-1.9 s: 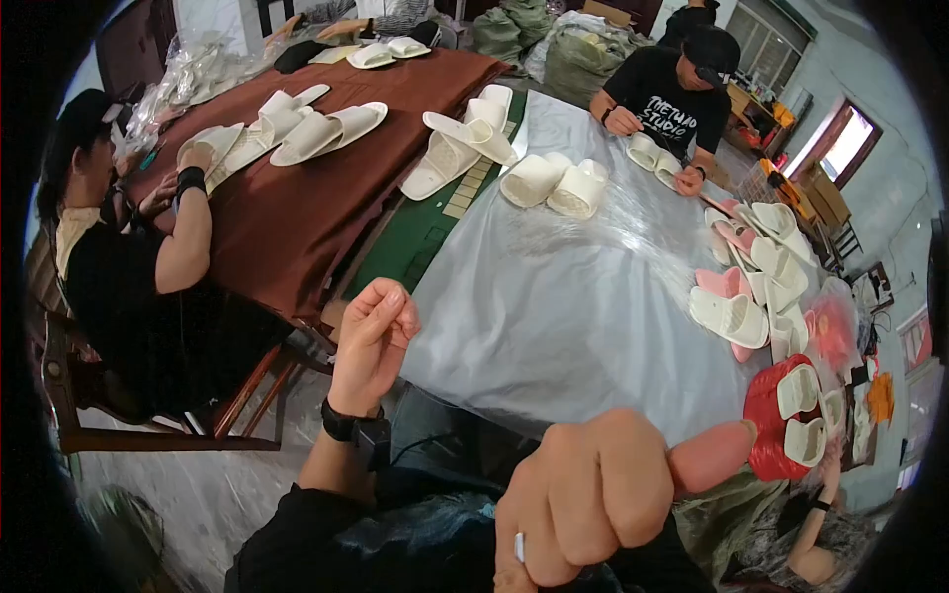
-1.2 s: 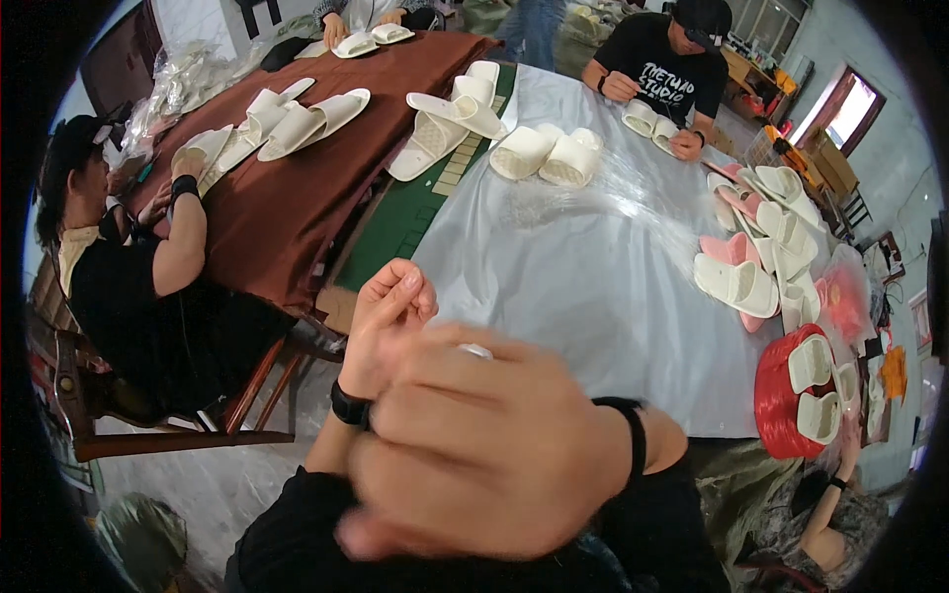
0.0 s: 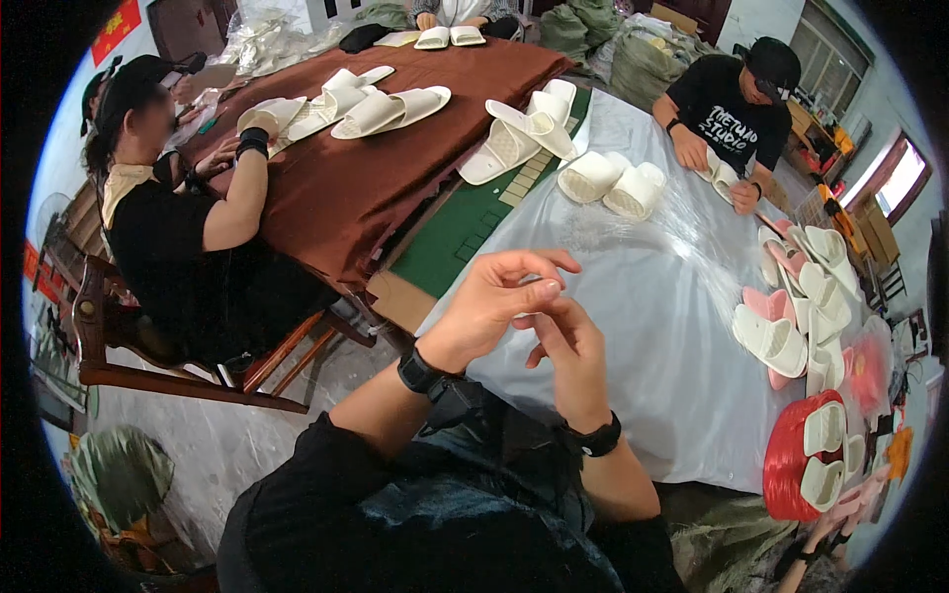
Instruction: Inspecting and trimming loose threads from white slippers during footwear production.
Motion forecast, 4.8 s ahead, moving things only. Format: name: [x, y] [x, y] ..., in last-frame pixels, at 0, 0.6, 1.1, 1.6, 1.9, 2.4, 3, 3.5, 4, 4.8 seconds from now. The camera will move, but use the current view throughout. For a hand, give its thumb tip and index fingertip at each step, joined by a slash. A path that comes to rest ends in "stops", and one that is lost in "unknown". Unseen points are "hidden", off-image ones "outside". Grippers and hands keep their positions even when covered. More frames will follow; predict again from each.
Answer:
white slide slipper: [368, 116] [368, 116] [373, 130] [504, 198] [491, 213] [539, 244] [601, 207] stops
white slide slipper: [418, 104] [418, 104] [423, 115] [584, 223] [595, 247] [682, 281] [550, 326] [540, 252] [540, 243] [528, 291]
left hand: [552, 285]/[555, 290] [458, 150]/[454, 133] [380, 137]/[380, 113] [512, 237]/[519, 202] [495, 256]/[502, 227] [507, 240]/[525, 210] [542, 331]/[524, 262] [534, 251]/[500, 200] [515, 168]/[519, 166] [528, 220]/[515, 223]
right hand: [540, 317]/[531, 309] [621, 372]/[613, 379] [648, 380]/[639, 385] [631, 248]/[622, 248] [654, 257]/[644, 260] [773, 254]/[768, 256] [574, 239]/[569, 236] [629, 266]/[627, 253] [561, 286]/[566, 247] [523, 319]/[531, 287]

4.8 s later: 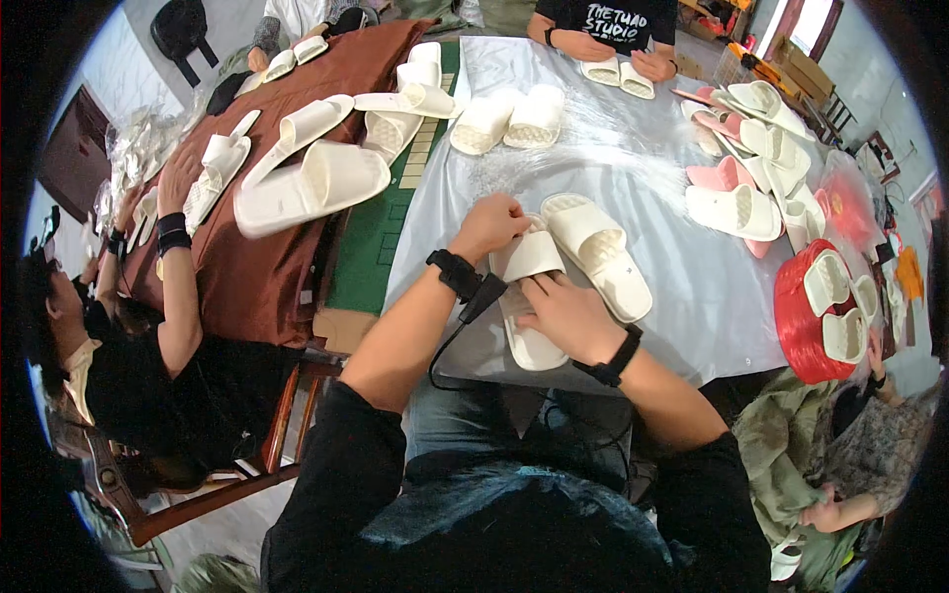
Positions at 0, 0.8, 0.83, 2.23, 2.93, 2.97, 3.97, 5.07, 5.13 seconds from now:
white slide slipper: [596, 254] [596, 254] [596, 254] [588, 214] [570, 197] [571, 194] [579, 186] stops
white slide slipper: [529, 292] [512, 233] [512, 232] [516, 265] stops
left hand: [529, 221]/[516, 224] [508, 134]/[507, 138] [508, 132]/[506, 136] [566, 163]/[563, 160] [550, 157]/[544, 160] [548, 157]/[541, 159] [577, 165]/[562, 161] stops
right hand: [524, 319]/[532, 288] [626, 299]/[630, 281] [626, 298]/[631, 282] [626, 251]/[625, 256] [588, 208]/[578, 208] [586, 207]/[577, 208] [586, 206]/[577, 201] [575, 201]/[568, 194] [574, 200]/[567, 195]

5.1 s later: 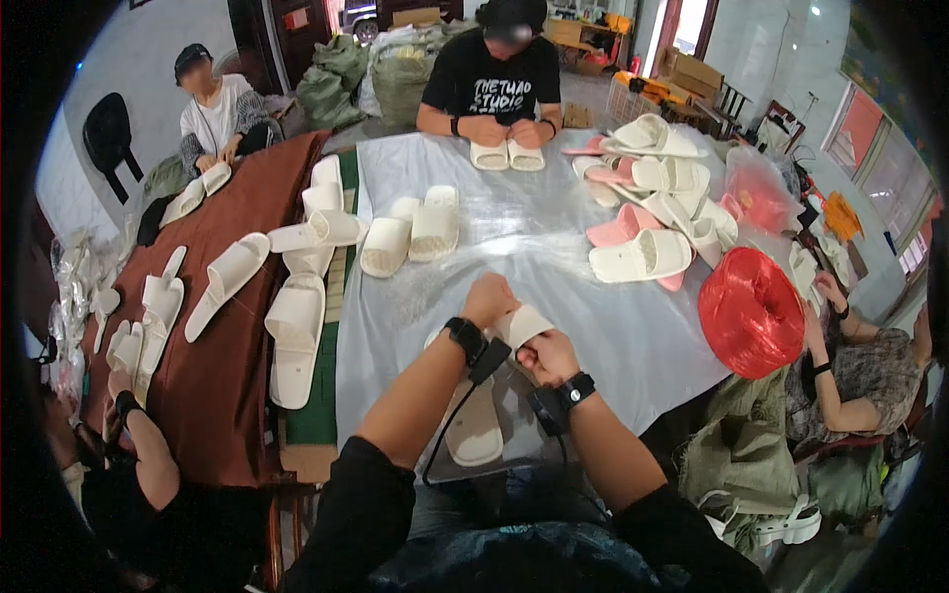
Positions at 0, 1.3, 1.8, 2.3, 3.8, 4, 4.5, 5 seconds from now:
white slide slipper: [526, 331] [553, 328] stops
left hand: [517, 304]/[507, 302] [468, 303]/[461, 305] [453, 295]/[448, 297] [465, 293]/[475, 294] [461, 300]/[466, 298] stops
right hand: [523, 335]/[516, 331] [480, 318]/[480, 316] [481, 304]/[483, 302] [508, 283]/[506, 280] [481, 306]/[483, 301] stops

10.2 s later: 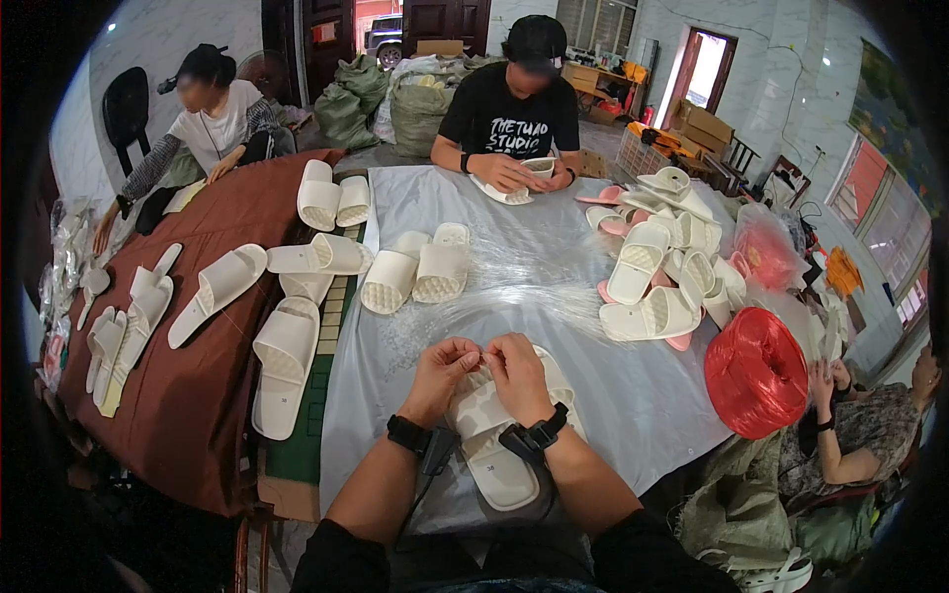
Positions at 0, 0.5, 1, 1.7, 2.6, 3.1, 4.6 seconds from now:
white slide slipper: [556, 384] [556, 384] [556, 384] [556, 384] [597, 355] [791, 359] [783, 390]
white slide slipper: [491, 440] [491, 440] [491, 440] [491, 440] [543, 376] [770, 341] [764, 349]
left hand: [475, 354]/[478, 353] [479, 355]/[483, 354] [470, 344]/[473, 344] [467, 337]/[467, 342] [462, 332]/[456, 335] [483, 337]/[478, 341] [300, 298]/[299, 290]
right hand: [490, 357]/[496, 353] [491, 357]/[495, 353] [495, 354]/[497, 349] [506, 359]/[507, 350] [550, 408]/[568, 379] [768, 357]/[775, 339] outside

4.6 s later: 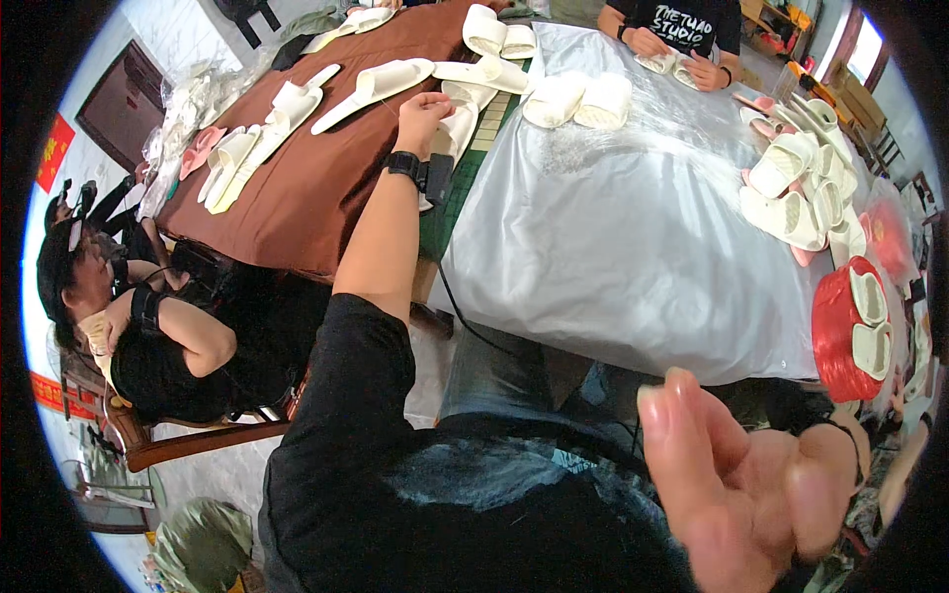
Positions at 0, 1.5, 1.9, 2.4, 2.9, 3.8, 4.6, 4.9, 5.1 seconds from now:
white slide slipper: [443, 148] [668, 292] [662, 258] [662, 261] [661, 274] [682, 184] stops
white slide slipper: [374, 89] [584, 218] [601, 255] [605, 258] [602, 258] [617, 159] [609, 159] stops
left hand: [449, 106]/[448, 100] [579, 254]/[586, 226] [629, 273]/[639, 241] [583, 251]/[596, 220] [580, 253]/[576, 198] [608, 169]/[596, 129] [602, 168]/[595, 133] stops
right hand: [674, 417]/[632, 420] [685, 314]/[709, 277] [689, 267]/[700, 227] [684, 253]/[685, 199] [683, 261]/[688, 204] [691, 181]/[686, 168] [691, 199]/[706, 158] stops

